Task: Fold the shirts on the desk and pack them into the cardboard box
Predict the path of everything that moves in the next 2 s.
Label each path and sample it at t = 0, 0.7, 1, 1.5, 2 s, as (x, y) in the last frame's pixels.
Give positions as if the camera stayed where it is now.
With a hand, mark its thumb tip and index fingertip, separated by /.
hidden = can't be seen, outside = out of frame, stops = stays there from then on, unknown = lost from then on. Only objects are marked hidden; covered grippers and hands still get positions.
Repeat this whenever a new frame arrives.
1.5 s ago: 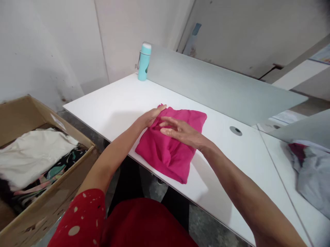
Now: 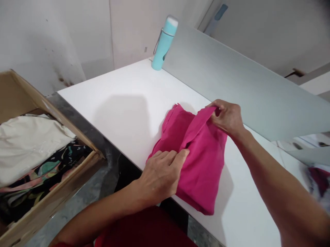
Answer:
bright pink shirt: (192, 156) (185, 153) (192, 156) (187, 149) (186, 149)
left hand: (175, 163)/(187, 150) (155, 153)/(156, 140) (164, 136)/(166, 121) (169, 115)/(170, 113) (169, 118)/(170, 118)
right hand: (208, 114)/(207, 113) (184, 109)/(180, 100) (214, 121)/(213, 107) (201, 151)/(193, 140) (225, 148)/(218, 143)

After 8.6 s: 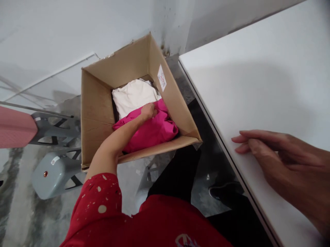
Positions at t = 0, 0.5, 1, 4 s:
bright pink shirt: (148, 128) (148, 127) (153, 125) (268, 168)
left hand: (154, 111)/(153, 113) (158, 118)/(159, 108) (160, 107)/(160, 100) unknown

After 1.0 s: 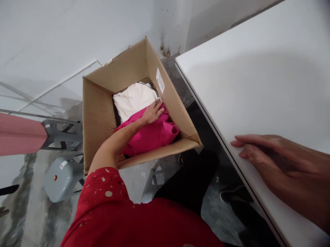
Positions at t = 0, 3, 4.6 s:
bright pink shirt: (150, 132) (159, 106) (159, 106)

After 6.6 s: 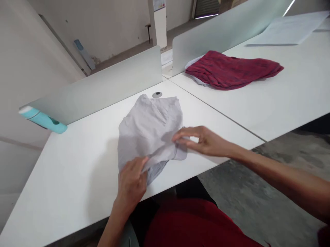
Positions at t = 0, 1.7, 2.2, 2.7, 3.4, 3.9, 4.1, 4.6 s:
light grey button-up shirt: (151, 134) hidden hidden (119, 121) (139, 195) (145, 159) (133, 143) (119, 131)

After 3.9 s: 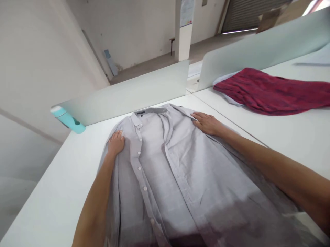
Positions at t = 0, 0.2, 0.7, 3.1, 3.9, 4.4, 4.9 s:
light grey button-up shirt: (173, 178) (166, 172) (160, 166) hidden (162, 177) (162, 172) (166, 172)
left hand: (122, 136)/(122, 131) (121, 132)/(122, 128) (121, 128)/(122, 124) (78, 163)/(75, 158) (112, 157)/(111, 154) stops
right hand: (193, 121)/(190, 115) (193, 116)/(190, 112) (196, 113)/(193, 110) unknown

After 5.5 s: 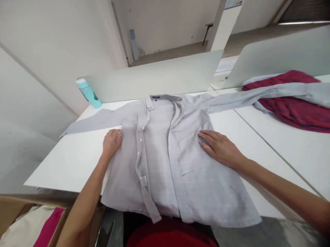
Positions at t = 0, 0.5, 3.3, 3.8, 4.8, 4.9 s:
light grey button-up shirt: (168, 158) (170, 159) (167, 151) (168, 155) stops
left hand: (121, 134)/(121, 131) (137, 131)/(137, 128) (153, 147)/(149, 142) (159, 158)/(150, 147) (129, 153)/(130, 151) (128, 154)/(128, 154)

